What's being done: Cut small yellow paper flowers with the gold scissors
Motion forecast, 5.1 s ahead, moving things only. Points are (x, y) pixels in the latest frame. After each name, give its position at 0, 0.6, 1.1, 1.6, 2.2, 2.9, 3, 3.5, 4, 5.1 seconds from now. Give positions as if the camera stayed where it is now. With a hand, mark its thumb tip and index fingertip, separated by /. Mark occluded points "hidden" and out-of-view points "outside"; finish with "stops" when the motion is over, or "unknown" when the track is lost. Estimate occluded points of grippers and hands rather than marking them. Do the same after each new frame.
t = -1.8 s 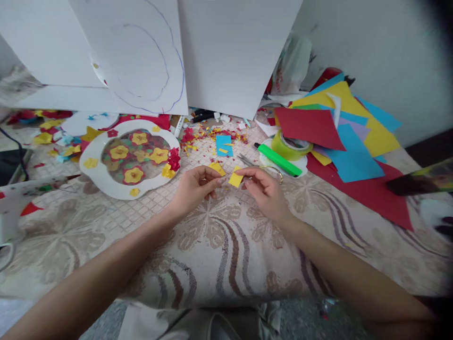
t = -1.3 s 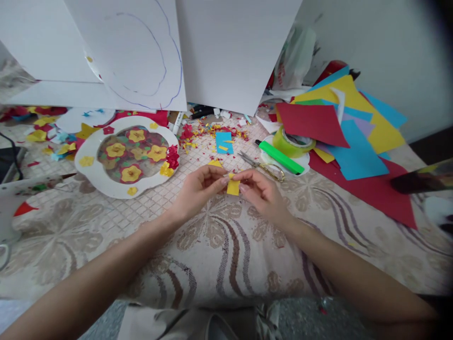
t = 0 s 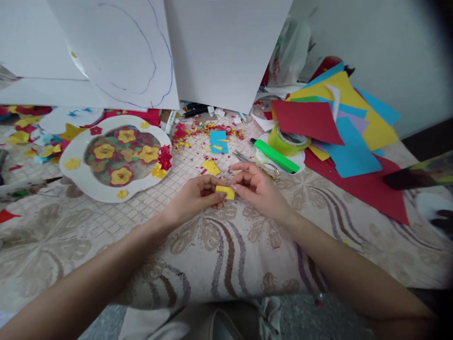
small yellow paper square: (225, 193) (226, 192) (227, 193) (220, 180) (210, 170) (207, 166) (208, 166) (211, 172) (217, 178) (216, 173)
gold scissors: (255, 165) (255, 165) (255, 165) (253, 167) (238, 172) (226, 189) (226, 189) (228, 183) (238, 169) (239, 170)
left hand: (230, 197)/(226, 190) (229, 192)/(223, 194) (230, 198)/(222, 199) (222, 180)/(217, 185) (213, 171)/(206, 175) (206, 166)/(202, 171) (207, 167)/(203, 172) (213, 172)/(206, 177) (219, 179)/(213, 183) (222, 181)/(217, 188)
right hand: (233, 187)/(231, 172) (233, 185)/(229, 176) (238, 181)/(234, 174) (257, 177)/(264, 172) (242, 186)/(234, 183) (232, 199)/(230, 205) (231, 198)/(230, 205) (235, 190)/(231, 199) (226, 187)/(226, 186) (232, 182)/(231, 195)

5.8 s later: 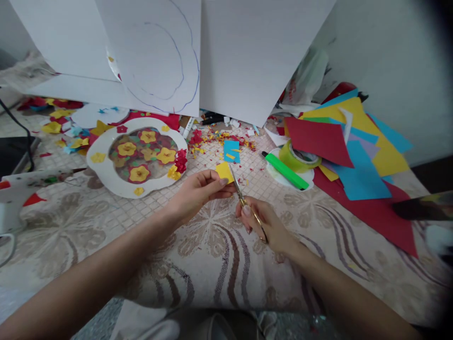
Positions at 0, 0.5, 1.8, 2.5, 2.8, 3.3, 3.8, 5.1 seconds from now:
small yellow paper square: (225, 173) (225, 173) (224, 173) (224, 173) (225, 173) (225, 174) (225, 174) (233, 186)
gold scissors: (243, 202) (243, 202) (242, 201) (241, 202) (241, 202) (242, 202) (243, 202) (263, 178)
left hand: (231, 181)/(222, 185) (230, 181)/(222, 186) (230, 181)/(222, 184) (230, 181)/(222, 184) (230, 181)/(222, 184) (230, 182)/(222, 185) (230, 182)/(222, 186) (235, 192)/(228, 196)
right hand: (240, 205)/(240, 219) (241, 205)/(241, 218) (241, 208)/(244, 221) (238, 207)/(241, 222) (236, 208)/(240, 222) (241, 207)/(242, 221) (240, 207)/(241, 220) (268, 183)/(265, 177)

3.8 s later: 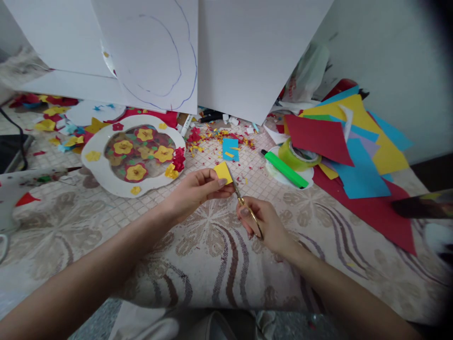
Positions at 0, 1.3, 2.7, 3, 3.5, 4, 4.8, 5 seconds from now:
small yellow paper square: (224, 173) (231, 185) (245, 187) (236, 188) (232, 192) (234, 192) (240, 193) (240, 194)
gold scissors: (241, 201) (262, 176) stops
left hand: (228, 181)/(221, 185) (234, 191)/(226, 195) (227, 194)/(229, 164) (231, 197)/(232, 188) (233, 200)/(231, 190) (235, 193)/(228, 195) (237, 197)/(232, 196) (238, 198)/(230, 191)
right hand: (238, 206)/(240, 220) (267, 181)/(264, 176) (256, 187)/(246, 182) (248, 195)/(238, 183) (246, 198)/(236, 187) (239, 201)/(236, 195) (242, 197)/(245, 189) (241, 197)/(243, 188)

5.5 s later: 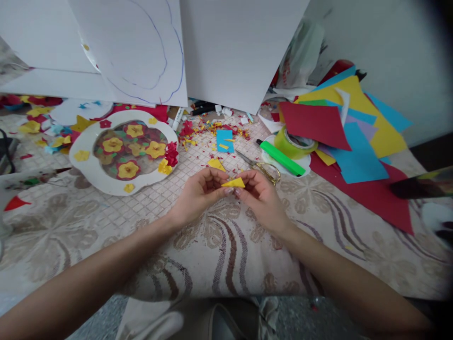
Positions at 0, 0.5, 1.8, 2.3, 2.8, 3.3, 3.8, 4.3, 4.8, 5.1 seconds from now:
small yellow paper square: (235, 183) (237, 185) (237, 186) (236, 189) (233, 186) (232, 183) (228, 171) (230, 177) (227, 172) (219, 162)
gold scissors: (257, 165) (257, 165) (257, 165) (257, 165) (257, 165) (257, 165) (257, 165) (257, 167) (269, 162) (244, 185)
left hand: (234, 191)/(227, 180) (233, 188)/(228, 191) (232, 187)/(228, 192) (232, 189)/(226, 196) (229, 176)/(226, 191) (229, 182)/(224, 191) (223, 173)/(219, 178) (227, 178)/(223, 184) (223, 174)/(219, 179) (216, 164)/(213, 170)
right hand: (234, 189)/(238, 181) (233, 190)/(236, 183) (234, 190)/(236, 187) (230, 192)/(233, 199) (232, 191)/(238, 201) (248, 175)/(242, 188) (239, 184)/(240, 184) (261, 174)/(266, 174) (259, 173)/(258, 170) (245, 199)/(243, 202)

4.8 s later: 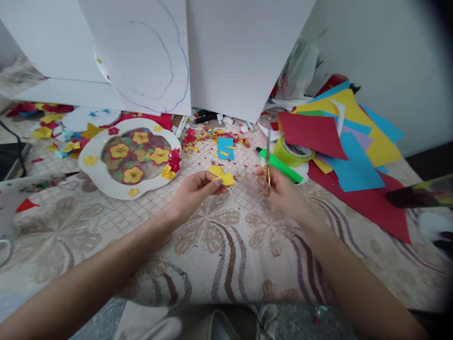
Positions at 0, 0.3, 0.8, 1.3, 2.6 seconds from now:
small yellow paper square: (228, 179) (220, 169) (223, 175) (223, 175) (231, 198)
gold scissors: (268, 170) (244, 192) (237, 201) (236, 202) (249, 171)
left hand: (224, 181)/(220, 185) (217, 171)/(214, 177) (220, 177)/(218, 182) (221, 176)/(218, 182) (230, 198)/(231, 202)
right hand: (258, 180)/(257, 177) (244, 206)/(242, 208) (232, 215)/(239, 218) (231, 216)/(239, 219) (239, 197)/(235, 191)

